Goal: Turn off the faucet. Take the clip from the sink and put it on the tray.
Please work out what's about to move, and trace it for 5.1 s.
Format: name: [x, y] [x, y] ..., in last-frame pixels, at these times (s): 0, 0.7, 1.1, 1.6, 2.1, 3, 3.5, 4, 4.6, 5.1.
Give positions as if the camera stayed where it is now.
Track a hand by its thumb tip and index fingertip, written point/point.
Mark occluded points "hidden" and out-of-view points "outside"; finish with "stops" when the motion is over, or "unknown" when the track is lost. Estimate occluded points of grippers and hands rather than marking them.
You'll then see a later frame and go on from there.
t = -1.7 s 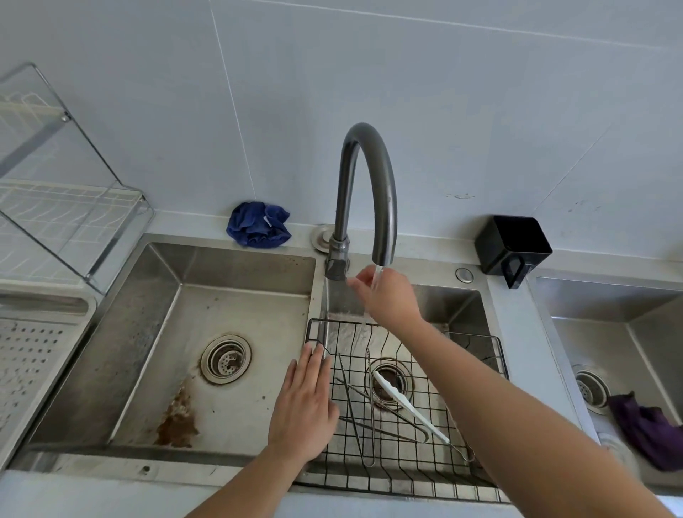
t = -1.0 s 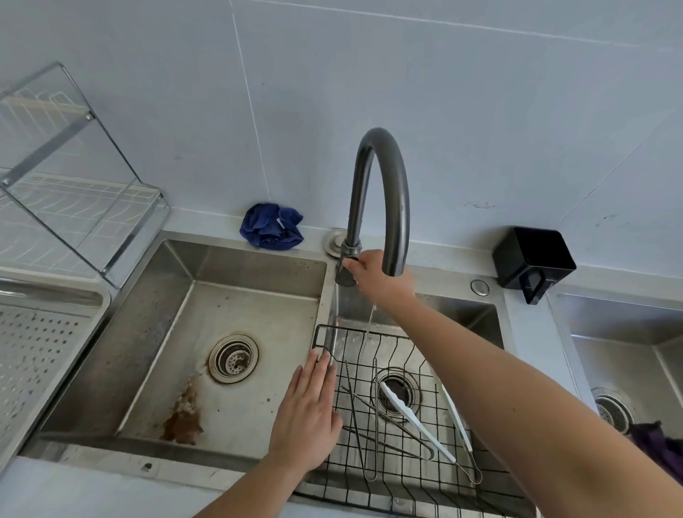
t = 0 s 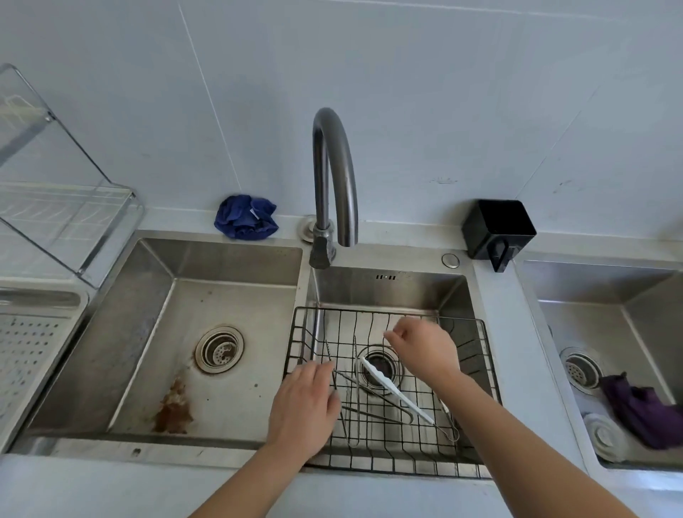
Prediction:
white-tipped tongs: [414, 395] [411, 377] [406, 371] [403, 361] [408, 365] [313, 390] [109, 413] outside outside outside
steel tongs: [345, 390] [350, 383] [349, 384] [343, 377] [342, 371] [208, 392] outside outside outside outside
left hand: [337, 395]/[333, 366] [367, 391]/[328, 370] [366, 401]/[327, 364] [358, 388]/[327, 364] [350, 384]/[327, 373] [208, 424]/[190, 396] outside outside outside outside
right hand: [387, 329]/[394, 340] [405, 401]/[411, 396] [402, 395]/[406, 386] [393, 381]/[398, 376] [405, 384]/[413, 359] [310, 414]/[334, 385] [106, 438]/[141, 385] outside outside outside

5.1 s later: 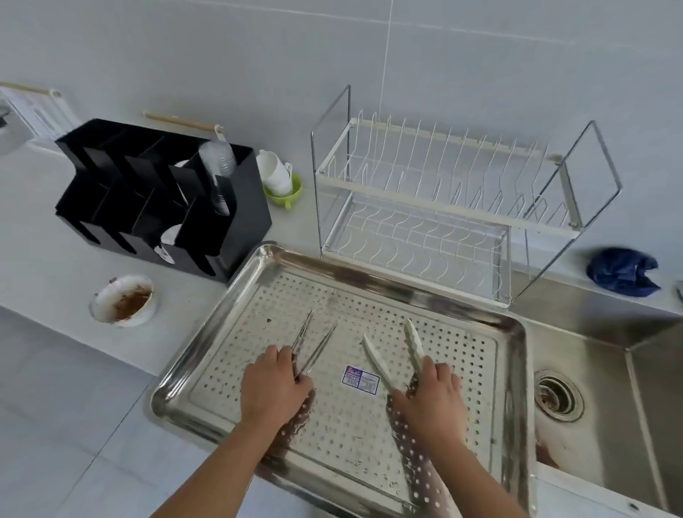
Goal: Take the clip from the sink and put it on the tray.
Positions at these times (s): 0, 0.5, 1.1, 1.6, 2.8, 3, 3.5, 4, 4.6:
white-tipped tongs: [401, 366] [399, 372] [406, 384] stops
left hand: [305, 373]/[289, 355] [311, 382]/[293, 350] [422, 394]/[410, 350] [635, 486]/[617, 434] outside outside outside outside [661, 489]/[612, 438]
right hand: [391, 383]/[425, 355] [384, 392]/[428, 358] [470, 399]/[492, 372] outside outside outside outside outside outside

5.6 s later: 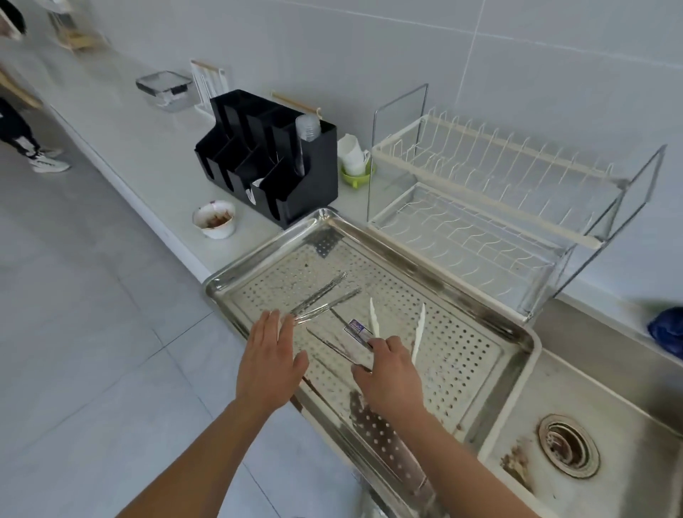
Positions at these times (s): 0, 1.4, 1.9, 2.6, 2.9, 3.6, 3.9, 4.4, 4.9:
white-tipped tongs: [397, 337] [397, 337] [397, 337] [397, 337] [397, 337] [396, 345] [395, 353] [375, 350] [373, 350]
steel tongs: [319, 302] [323, 304] [313, 300] [311, 297] [310, 296] [304, 297] stops
thin steel tongs: [346, 340] [334, 333] [334, 313] [333, 314] [333, 315] [329, 321] stops
left hand: [303, 349]/[287, 316] [311, 315]/[308, 290] [307, 309]/[307, 279] [306, 306]/[312, 277] [305, 309]/[311, 279] [285, 303]/[296, 289] [284, 289]/[293, 290] stops
right hand: [356, 360]/[370, 338] [331, 354]/[356, 338] [323, 319]/[350, 327] [323, 313]/[353, 323] [323, 313]/[354, 323] [366, 344]/[415, 342] [369, 346]/[414, 361] [352, 336]/[407, 355] [349, 335]/[403, 354]

